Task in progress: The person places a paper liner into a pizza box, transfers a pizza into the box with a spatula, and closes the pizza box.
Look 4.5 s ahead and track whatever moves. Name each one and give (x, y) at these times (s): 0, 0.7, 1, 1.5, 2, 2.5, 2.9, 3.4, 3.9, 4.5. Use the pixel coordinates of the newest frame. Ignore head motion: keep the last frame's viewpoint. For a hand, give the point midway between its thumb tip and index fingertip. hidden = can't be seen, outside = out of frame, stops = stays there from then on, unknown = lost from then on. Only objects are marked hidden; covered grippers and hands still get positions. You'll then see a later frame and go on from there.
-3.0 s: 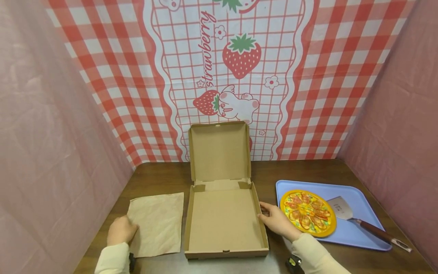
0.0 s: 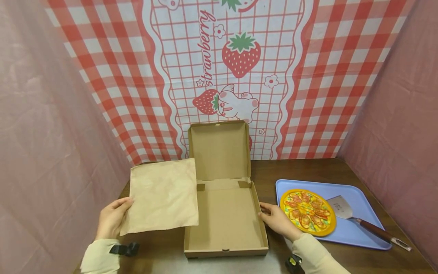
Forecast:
brown paper liner: (162, 196) (198, 199) (212, 206) (221, 212) (224, 214) (224, 217) stops
left hand: (138, 199) (173, 200) (187, 206) (195, 210) (198, 211) (199, 212) (197, 211) (200, 213) (199, 219) (201, 221)

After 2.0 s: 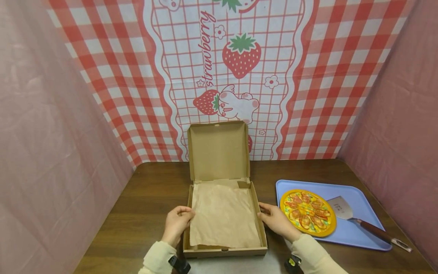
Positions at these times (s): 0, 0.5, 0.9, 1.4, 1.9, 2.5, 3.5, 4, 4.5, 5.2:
left hand: (198, 211) (199, 212) (198, 212) (200, 213) (199, 219) (201, 221) (220, 205) (248, 206) (276, 207) (299, 206)
right hand: (261, 208) (261, 208) (261, 208) (261, 208) (261, 208) (261, 208) (263, 206) (291, 195) (344, 199) (372, 225)

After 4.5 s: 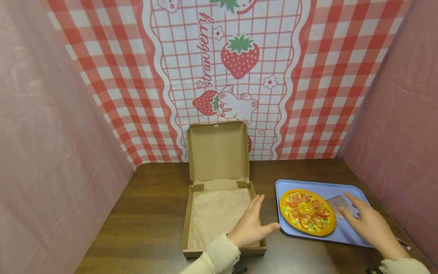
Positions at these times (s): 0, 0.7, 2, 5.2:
metal spatula with wooden handle: (346, 212) (346, 212) (355, 219) (362, 225)
left hand: (275, 207) (298, 206) (286, 217) (286, 216)
right hand: (343, 199) (372, 223) (376, 230) (388, 229)

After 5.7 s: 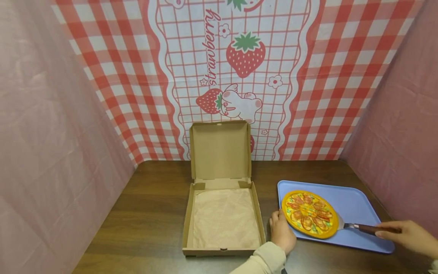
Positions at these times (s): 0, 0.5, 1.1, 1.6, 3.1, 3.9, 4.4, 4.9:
toy pizza: (310, 214) (310, 214) (309, 214) (308, 212) (309, 189) (279, 182) (253, 186) (239, 195)
metal spatula with wooden handle: (355, 226) (347, 223) (342, 222) (341, 221) (345, 200) (312, 189) (284, 189) (269, 196)
left hand: (288, 217) (288, 218) (289, 218) (289, 218) (287, 211) (221, 189) (186, 194) (192, 206)
right hand: (379, 229) (368, 224) (362, 224) (359, 223) (364, 202) (329, 190) (300, 189) (284, 194)

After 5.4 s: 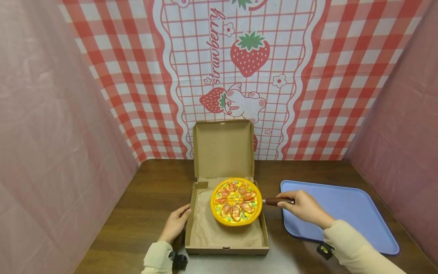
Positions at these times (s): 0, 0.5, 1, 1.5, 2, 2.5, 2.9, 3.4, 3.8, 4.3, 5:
toy pizza: (236, 202) (233, 208) (228, 214) stops
metal spatula with wooden handle: (266, 202) (261, 206) (257, 211) (255, 212) (255, 213) (255, 212) (255, 211) (255, 209) (256, 208) stops
right hand: (279, 200) (275, 204) (270, 209) (268, 211) (268, 212) (268, 212) (269, 211) (270, 210) (270, 209) stops

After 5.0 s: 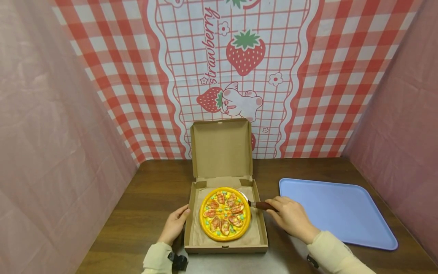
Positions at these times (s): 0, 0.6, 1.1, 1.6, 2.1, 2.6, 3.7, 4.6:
metal spatula with wooden handle: (255, 204) (257, 200) (258, 200) (260, 198) (261, 196) (265, 190) (301, 191) (354, 208)
right hand: (269, 205) (272, 201) (273, 202) (275, 199) (274, 197) (279, 194) (317, 198) (372, 216)

